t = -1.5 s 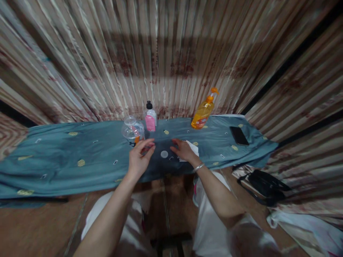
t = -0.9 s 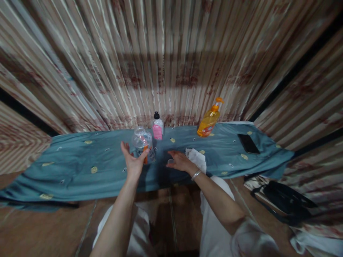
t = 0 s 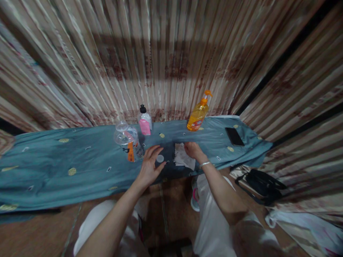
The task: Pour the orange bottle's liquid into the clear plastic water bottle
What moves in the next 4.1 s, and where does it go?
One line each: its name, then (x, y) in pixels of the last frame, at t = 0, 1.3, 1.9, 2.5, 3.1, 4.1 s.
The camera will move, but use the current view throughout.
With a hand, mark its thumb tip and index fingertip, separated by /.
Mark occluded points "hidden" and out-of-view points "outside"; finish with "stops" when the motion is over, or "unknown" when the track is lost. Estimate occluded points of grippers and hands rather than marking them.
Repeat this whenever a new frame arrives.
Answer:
small clear bottle with pink label: (145, 124) (143, 124) (166, 152) (172, 159) (175, 167) (172, 168)
black bottle cap: (143, 109) (141, 110) (171, 138) (178, 139) (181, 143) (178, 145)
left hand: (162, 160)/(163, 149) (160, 161)/(158, 145) (173, 158)/(159, 137) (177, 168)/(172, 146) (180, 176)/(175, 154) (178, 175)/(173, 153)
right hand: (182, 149)/(183, 146) (139, 122)/(144, 113) (161, 147)/(167, 137) (167, 142)/(165, 143) (180, 146)/(177, 144) (178, 148)/(173, 147)

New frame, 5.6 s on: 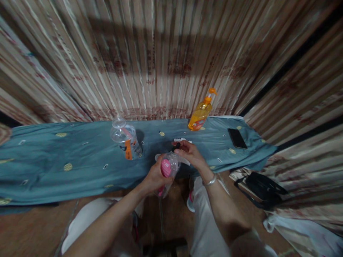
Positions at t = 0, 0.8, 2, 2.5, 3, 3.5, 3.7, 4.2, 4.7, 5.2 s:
small clear bottle with pink label: (168, 170) (167, 170) (163, 174) (157, 170) (158, 166) (165, 162) (173, 159) (192, 139) (188, 135) (190, 138)
black bottle cap: (176, 147) (175, 148) (173, 142) (154, 148) stops
large clear bottle with orange label: (126, 139) (126, 139) (126, 139) (126, 139) (126, 139) (126, 139) (126, 139) (126, 139) (132, 137) (138, 136)
left hand: (173, 178)/(170, 154) (170, 178)/(168, 155) (162, 189)/(162, 161) (158, 184)/(158, 156) (164, 174)/(156, 147) (172, 166)/(163, 149) (174, 163)/(163, 145) (134, 151)/(106, 143) unknown
right hand: (172, 152)/(174, 147) (173, 152)/(171, 148) (168, 147)/(166, 141) (149, 151)/(150, 147) (168, 158)/(167, 158) (159, 180)/(162, 157) (169, 168)/(171, 155) (188, 141)/(190, 141) (181, 140)/(189, 137) (184, 144)/(190, 143)

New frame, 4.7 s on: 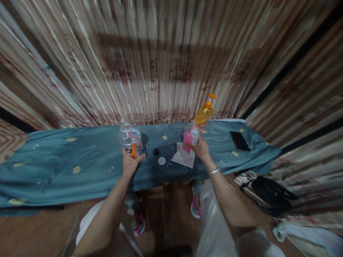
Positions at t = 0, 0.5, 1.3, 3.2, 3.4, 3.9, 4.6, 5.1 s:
large clear bottle with orange label: (138, 141) (143, 139) (146, 137) hidden (156, 134) (150, 133) (152, 139) (157, 144)

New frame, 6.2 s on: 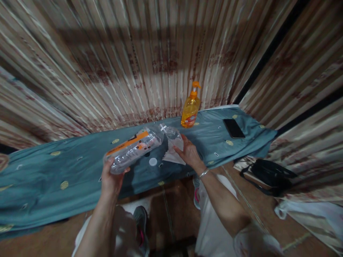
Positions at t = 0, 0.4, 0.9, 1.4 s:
large clear bottle with orange label: (136, 149) (132, 149) (128, 148) (127, 147)
left hand: (114, 156)/(117, 152) (113, 157)/(111, 153) (108, 156)/(106, 149) (107, 155)/(106, 153)

